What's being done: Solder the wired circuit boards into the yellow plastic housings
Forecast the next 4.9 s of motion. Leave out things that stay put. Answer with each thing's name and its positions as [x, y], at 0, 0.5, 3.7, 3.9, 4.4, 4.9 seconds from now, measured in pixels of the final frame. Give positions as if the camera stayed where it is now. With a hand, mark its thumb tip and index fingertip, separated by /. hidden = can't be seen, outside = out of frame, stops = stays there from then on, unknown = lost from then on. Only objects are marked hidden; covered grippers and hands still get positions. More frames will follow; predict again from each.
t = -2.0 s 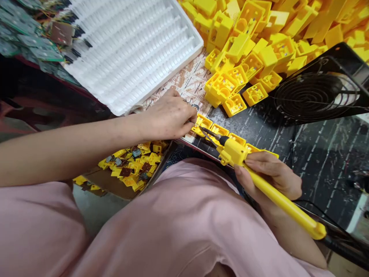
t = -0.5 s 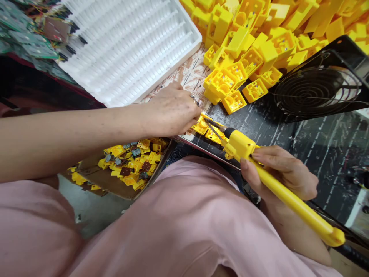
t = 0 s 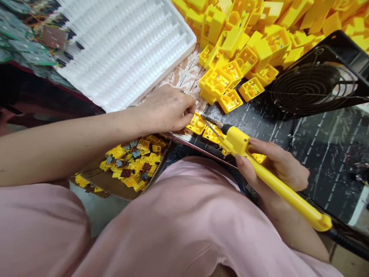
yellow soldering iron: [256, 166] [242, 165] hidden [301, 176] [314, 180] [298, 181]
wired circuit board: [180, 132] [178, 131] [174, 127] [174, 127] hidden hidden
wired circuit board: hidden hidden [85, 58] [182, 96] hidden hidden
left hand: [188, 113]/[186, 116] [190, 114]/[187, 116] [65, 11]/[72, 69] [190, 96]/[165, 117] [201, 134]/[199, 132] [201, 122]/[197, 128]
right hand: [230, 154]/[247, 140] [216, 150]/[228, 157] unknown

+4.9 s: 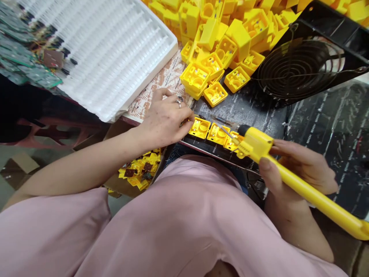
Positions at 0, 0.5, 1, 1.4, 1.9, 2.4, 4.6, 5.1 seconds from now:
yellow soldering iron: [280, 169] [246, 167] [260, 167] [268, 165] [273, 169] [272, 171] hidden hidden
yellow plastic housing: [199, 128] [199, 128] [199, 128] [185, 119] [185, 119] [185, 119] hidden [182, 121]
left hand: [188, 118]/[187, 125] [190, 119]/[186, 125] [192, 120]/[186, 125] [173, 122]/[178, 115] [181, 110]/[183, 111] [179, 124]/[180, 127] [201, 125]/[196, 130] [15, 26]/[33, 40]
right hand: [250, 156]/[277, 143] [223, 155]/[233, 163] [237, 152]/[245, 161] [245, 151]/[273, 136] [248, 153]/[271, 140] [246, 155]/[271, 141] unknown

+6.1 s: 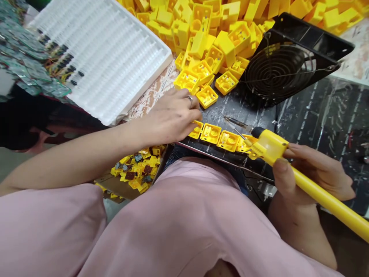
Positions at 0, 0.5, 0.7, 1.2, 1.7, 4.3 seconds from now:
yellow soldering iron: [295, 174] [276, 177] [269, 178] [270, 175] [278, 172] [259, 138]
yellow plastic housing: [246, 145] hidden hidden hidden hidden [237, 143]
left hand: [192, 119]/[192, 123] [200, 124]/[198, 128] [202, 125]/[199, 129] [201, 126]/[197, 129] [203, 125]/[195, 129] [102, 71]/[105, 71]

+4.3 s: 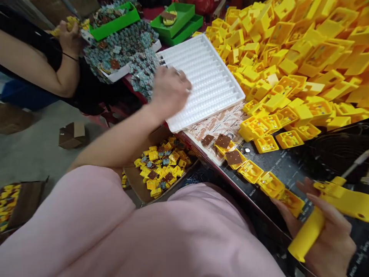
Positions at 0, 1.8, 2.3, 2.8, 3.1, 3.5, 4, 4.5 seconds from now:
yellow soldering iron: [323, 212] hidden [335, 213] [359, 225] [359, 232] outside outside [366, 222]
wired circuit board: hidden [179, 76] [267, 150] [304, 191] [308, 196] outside outside outside
wired circuit board: hidden [173, 103] [173, 103] [173, 103] [173, 103] [173, 103] [173, 103] [237, 126]
left hand: [189, 93]/[189, 93] [186, 66]/[171, 77] [256, 147]/[246, 148] [270, 179]/[278, 177] [277, 182]/[275, 185] [236, 156]/[238, 161] [162, 101]/[171, 92] [232, 133]/[219, 133]

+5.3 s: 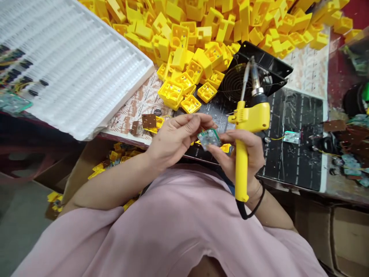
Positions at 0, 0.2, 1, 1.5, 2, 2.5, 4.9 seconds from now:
yellow soldering iron: [242, 142] [266, 153] [306, 161] [255, 176] [251, 174] [248, 171] [262, 167]
wired circuit board: [209, 138] [169, 139] hidden hidden hidden hidden hidden
left hand: [202, 111]/[212, 120] [197, 122]/[198, 122] [195, 130]/[193, 133] [196, 129]/[194, 130] [196, 130]/[194, 130] [196, 130]/[194, 130] [197, 136]/[202, 129]
right hand: [207, 146]/[222, 135] [227, 152]/[238, 143] [325, 155]/[295, 134] [233, 163]/[246, 170] [234, 160]/[244, 171] [231, 159]/[240, 169] [238, 158]/[236, 148]

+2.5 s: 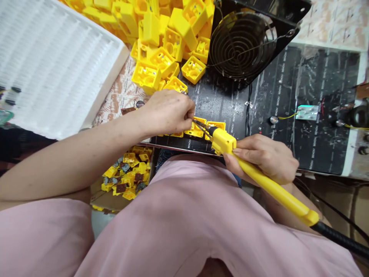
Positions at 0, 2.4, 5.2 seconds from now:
yellow soldering iron: [243, 164] [260, 157] [242, 168]
left hand: [187, 119]/[187, 119] [188, 126]/[194, 116] [179, 120]/[179, 122]
right hand: [224, 150]/[233, 162] [233, 147]/[227, 137] [217, 157]/[231, 163]

